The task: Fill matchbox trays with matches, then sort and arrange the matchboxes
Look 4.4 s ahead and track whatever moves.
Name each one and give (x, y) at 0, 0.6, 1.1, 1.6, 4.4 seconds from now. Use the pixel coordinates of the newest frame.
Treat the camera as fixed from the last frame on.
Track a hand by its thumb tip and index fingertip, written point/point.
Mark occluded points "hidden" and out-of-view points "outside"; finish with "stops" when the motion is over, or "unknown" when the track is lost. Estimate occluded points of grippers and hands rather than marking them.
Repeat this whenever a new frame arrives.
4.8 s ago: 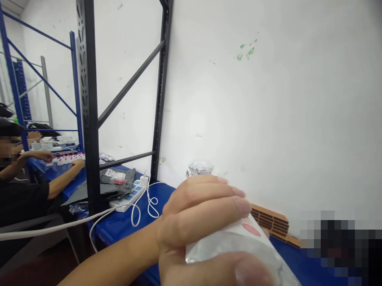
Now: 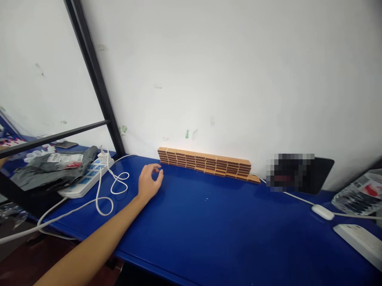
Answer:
left hand: (161, 170)/(161, 168) (159, 171)/(158, 168) (163, 152)/(157, 149) (172, 160)/(170, 149) (160, 150)/(160, 155)

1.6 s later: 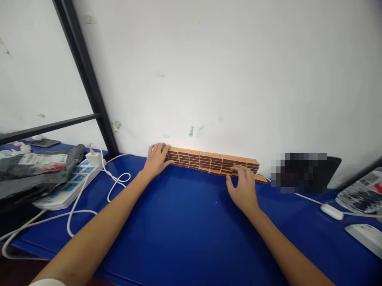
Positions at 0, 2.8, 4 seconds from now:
left hand: (173, 160)/(171, 147) (160, 149)/(159, 154) (166, 152)/(159, 154)
right hand: (228, 175)/(230, 168) (243, 173)/(248, 165) (250, 165)/(250, 168)

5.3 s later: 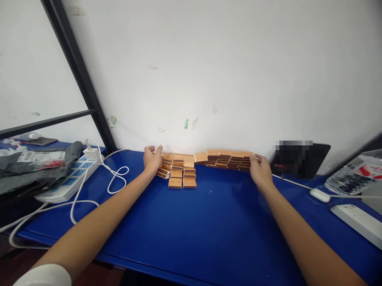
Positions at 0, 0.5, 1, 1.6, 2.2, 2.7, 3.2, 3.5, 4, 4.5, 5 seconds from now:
bunch of orange matchboxes: (202, 163) (201, 165) (198, 170) (204, 172) (204, 175) (202, 178) (199, 193) (205, 193) (204, 193) (204, 195) (201, 197)
left hand: (161, 146)/(155, 147) (176, 156)/(172, 157) (197, 154)/(196, 152) (227, 162)/(218, 162) (192, 163)/(185, 164) (178, 162)/(170, 164) (183, 165)/(179, 162) (199, 172)/(195, 172) (184, 172)/(181, 169) (191, 180)/(188, 176) (195, 174)/(196, 170)
right hand: (251, 154)/(251, 155) (245, 153)/(246, 150) (224, 156)/(224, 164) (235, 155)/(233, 157) (218, 162)/(219, 167) (188, 162)/(190, 162) (212, 165)/(212, 163) (227, 167)/(224, 170) (243, 170)/(246, 176) (211, 171)/(211, 176) (196, 170)/(196, 169)

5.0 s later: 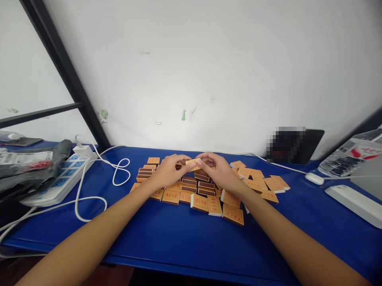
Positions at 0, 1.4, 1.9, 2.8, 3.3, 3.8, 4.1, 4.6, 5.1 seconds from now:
orange matchbox sleeve: (193, 163) (194, 160) (198, 158) (213, 157) (207, 161) (210, 161) (209, 162) (205, 155) (170, 147)
white matchbox tray with matches: hidden (186, 162) (187, 158) (180, 159) (178, 165) (174, 172) stops
left hand: (195, 165)/(196, 162) (195, 167)/(192, 156) (190, 164)/(189, 154) (184, 159)/(183, 160) unknown
right hand: (196, 161)/(196, 161) (198, 159)/(200, 160) (201, 156)/(205, 162) (218, 158)/(222, 164) (212, 163)/(217, 170) (214, 160)/(219, 166) (214, 162)/(217, 158) (207, 156)/(208, 154) (186, 162)/(187, 159)

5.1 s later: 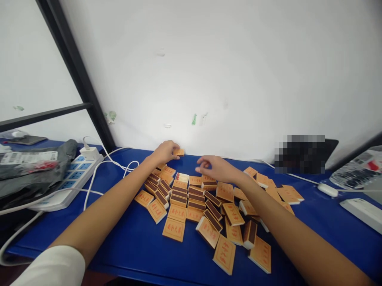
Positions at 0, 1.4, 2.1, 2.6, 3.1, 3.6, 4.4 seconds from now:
orange matchbox sleeve: (195, 181) (201, 168) (211, 159) (190, 155) stops
orange matchbox sleeve: (208, 179) (208, 179) (208, 179) (208, 179) (208, 179) (210, 177) (196, 166)
left hand: (179, 159)/(180, 150) (197, 174)/(198, 167) (199, 178)/(198, 165) (194, 178)/(193, 173) (186, 165)/(182, 160) (193, 170)/(192, 164) (193, 171)/(195, 163)
right hand: (197, 168)/(197, 165) (206, 168)/(208, 170) (216, 157)/(217, 162) (194, 157)/(195, 160) (204, 171)/(207, 168) (216, 182)/(213, 177) (200, 168)/(202, 162)

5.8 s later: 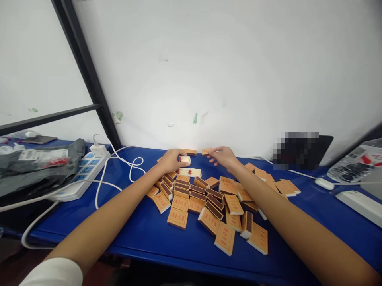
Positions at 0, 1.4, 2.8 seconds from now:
orange matchbox: (212, 182) (210, 179) (198, 159)
left hand: (190, 164)/(188, 160) (197, 169)/(197, 169) (198, 164)/(203, 154)
right hand: (207, 151)/(211, 153) (213, 185)/(210, 179) (200, 160)/(203, 162)

